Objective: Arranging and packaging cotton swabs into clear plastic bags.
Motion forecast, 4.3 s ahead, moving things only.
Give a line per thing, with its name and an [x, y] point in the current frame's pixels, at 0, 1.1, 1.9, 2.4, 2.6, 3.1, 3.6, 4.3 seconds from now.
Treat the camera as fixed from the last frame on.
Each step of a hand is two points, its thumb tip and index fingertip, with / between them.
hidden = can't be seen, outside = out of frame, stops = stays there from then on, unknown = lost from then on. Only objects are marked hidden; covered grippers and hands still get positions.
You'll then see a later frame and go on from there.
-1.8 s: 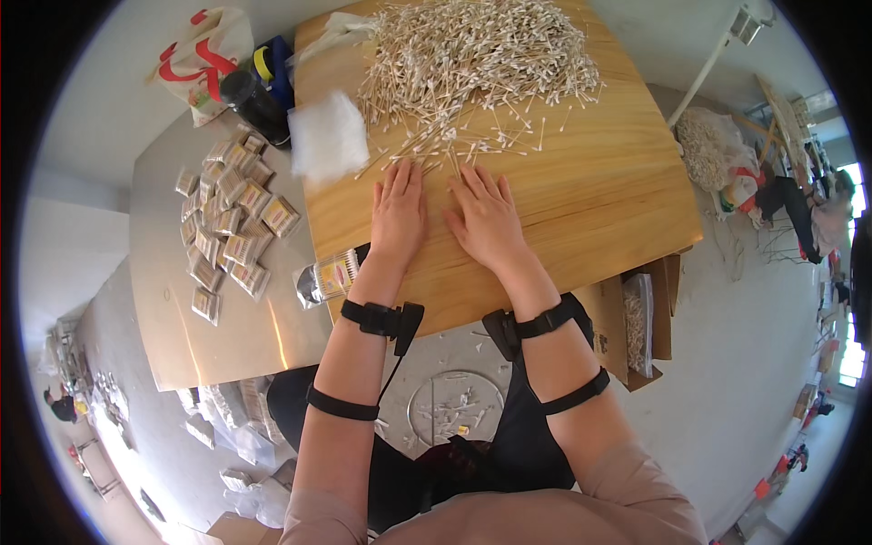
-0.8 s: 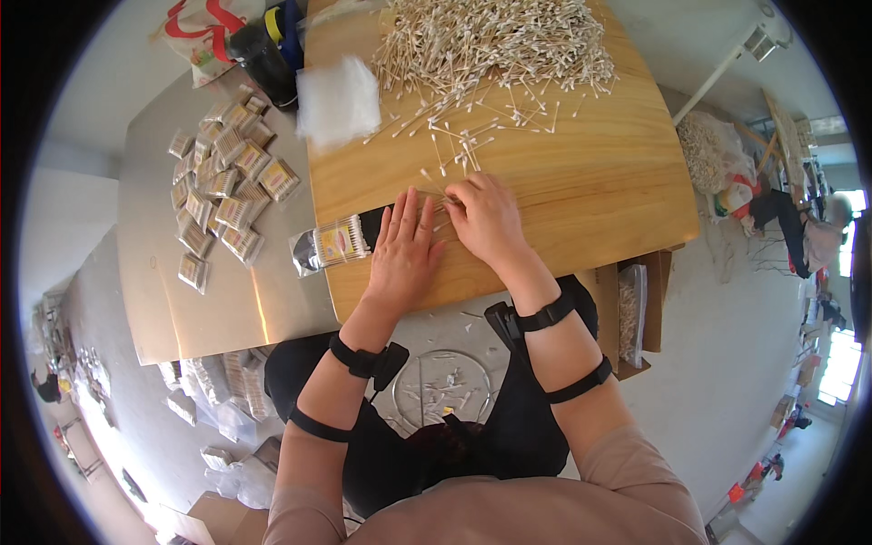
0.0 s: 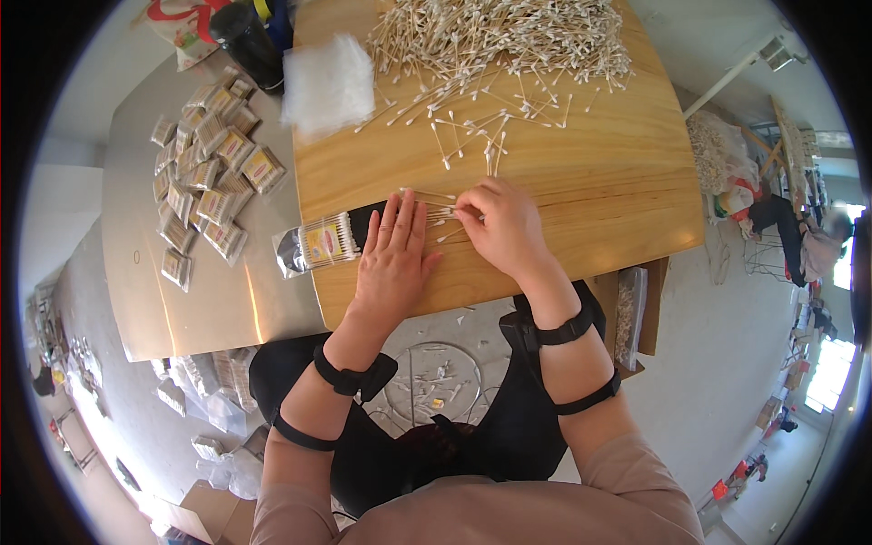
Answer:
right hand: [463, 207]/[468, 208] [499, 193]/[510, 188] [499, 179]/[504, 173] [464, 195]/[463, 192] [451, 191]/[448, 177] [463, 175]/[465, 168] [467, 212]/[467, 203] [463, 208]/[464, 202]

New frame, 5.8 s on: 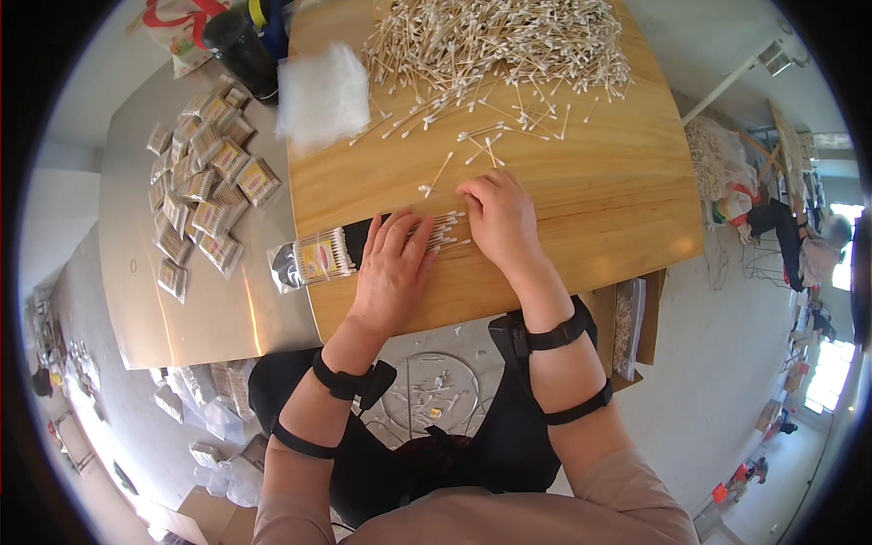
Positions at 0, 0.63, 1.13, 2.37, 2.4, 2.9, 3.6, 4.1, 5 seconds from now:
left hand: [428, 253]/[428, 219] [419, 244]/[416, 217] [416, 239]/[414, 219] [420, 240]/[416, 202] [421, 241]/[416, 203] [424, 246]/[415, 203] [422, 242]/[418, 205] [376, 227]/[391, 187] [424, 267]/[416, 225]
right hand: [470, 197]/[465, 195] [460, 213]/[448, 204] [451, 207]/[450, 202] [461, 206]/[454, 205] [461, 207]/[456, 206] [461, 212]/[458, 208] [460, 209]/[448, 192] [452, 213]/[445, 189] [453, 222]/[456, 218]

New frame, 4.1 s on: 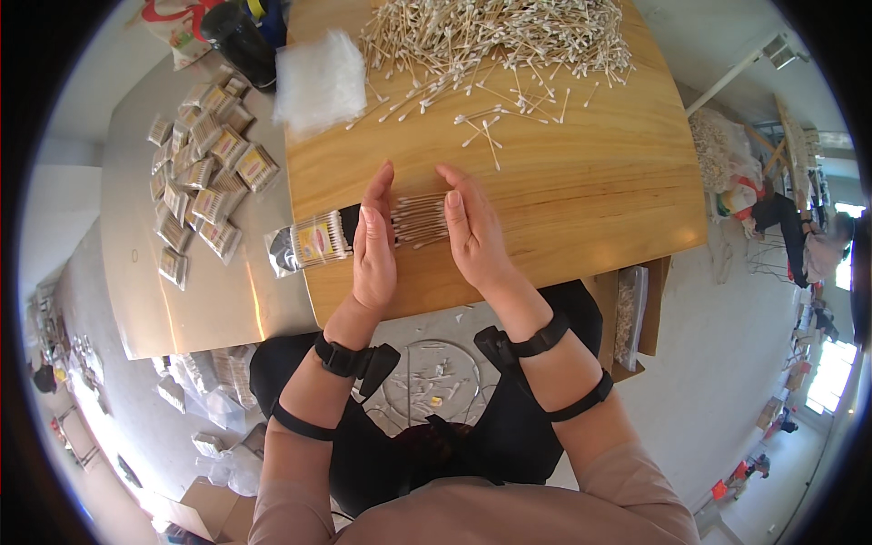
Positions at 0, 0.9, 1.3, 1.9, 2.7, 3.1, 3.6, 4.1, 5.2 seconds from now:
left hand: [371, 208]/[388, 169] [422, 251]/[413, 207] [394, 222]/[393, 206] [398, 218]/[393, 198] [446, 237]/[418, 182] [439, 236]/[412, 184] [422, 232]/[409, 183] stops
right hand: [449, 194]/[443, 171] [451, 204]/[454, 201] [447, 205]/[454, 199] [445, 200]/[455, 190] [426, 230]/[430, 181] [433, 225]/[430, 181] [464, 230]/[462, 226] [455, 235]/[457, 232] [459, 225]/[450, 218]

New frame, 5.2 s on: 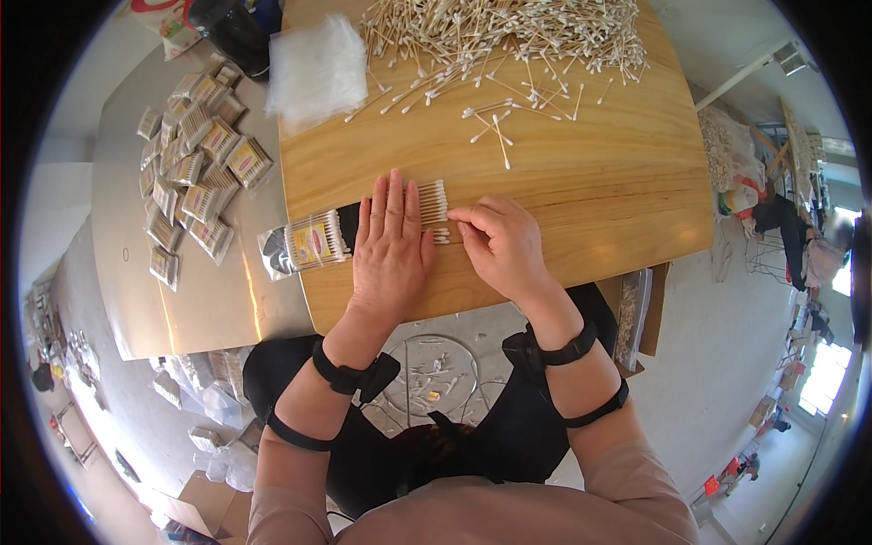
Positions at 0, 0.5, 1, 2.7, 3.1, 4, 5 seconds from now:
bunch of wooden cotton swabs: [425, 210] [426, 211] [426, 212] [426, 213] [428, 218] [425, 216] [388, 216]
right hand: [464, 225]/[456, 218] [466, 222]/[453, 211] [467, 218]/[452, 206] [467, 213]/[452, 195] [452, 198]/[445, 187] [434, 231]/[433, 182] [407, 232]/[409, 183]

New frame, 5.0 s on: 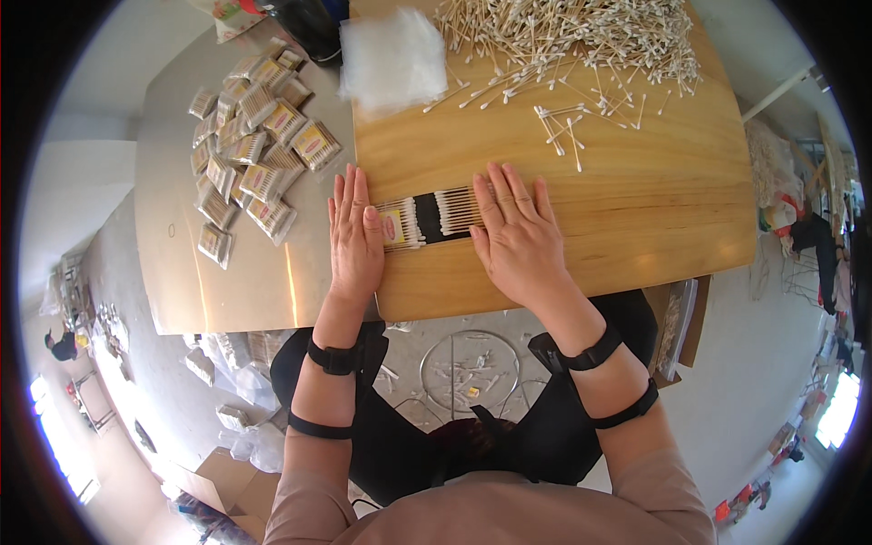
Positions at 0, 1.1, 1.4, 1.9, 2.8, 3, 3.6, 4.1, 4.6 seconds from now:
bunch of wooden cotton swabs: [459, 208] [430, 216] [436, 216] [438, 215] [437, 215] [430, 216] [428, 218] [421, 220] hidden
left hand: [372, 207]/[359, 170] [371, 210]/[360, 169] [368, 211]/[348, 169] [315, 218]/[339, 170] [307, 213]/[348, 168] [306, 214]/[348, 167] unknown
right hand: [477, 226]/[482, 179] [437, 240]/[437, 188] [449, 239]/[457, 182] [448, 243]/[461, 179] [451, 236]/[455, 181] [439, 238]/[440, 184] [425, 258]/[438, 196] [418, 250]/[431, 186] [410, 265]/[431, 197]

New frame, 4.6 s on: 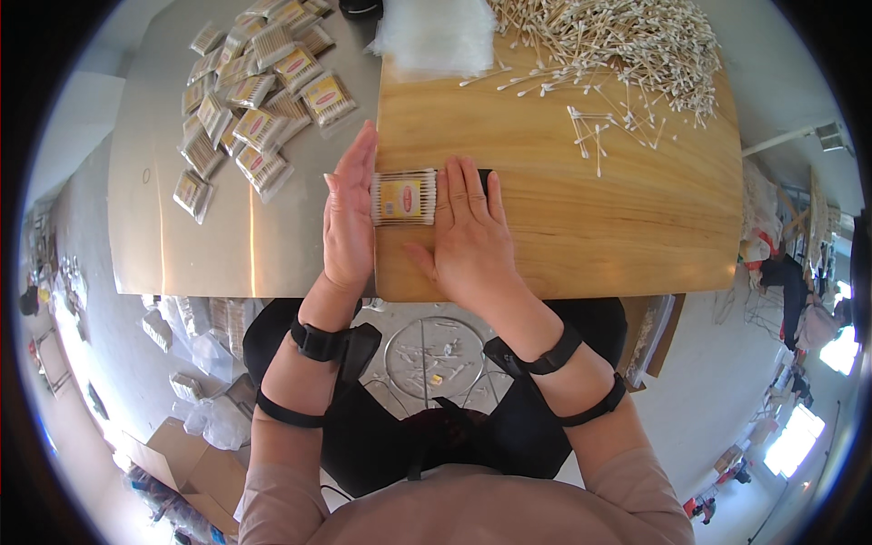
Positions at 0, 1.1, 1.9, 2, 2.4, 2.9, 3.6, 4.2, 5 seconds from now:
clear plastic swab bag with yellow label: [405, 198] [395, 197] [385, 198] [384, 197] [338, 205] [411, 233] [481, 238] [469, 199] [475, 186]
left hand: [321, 173]/[368, 128] [377, 207]/[382, 155] [368, 202]/[375, 150] [368, 203]/[374, 151] [321, 217]/[325, 174] [429, 273]/[455, 229] [498, 264]/[512, 257] [454, 173]/[479, 174] [458, 174]/[475, 167]
right hand: [412, 242]/[446, 175] [405, 234]/[434, 167] [380, 248]/[399, 180] [379, 248]/[398, 181] [350, 261]/[350, 200] [444, 243]/[443, 195] [495, 222]/[497, 220] [488, 182]/[497, 174] [479, 178]/[487, 176]

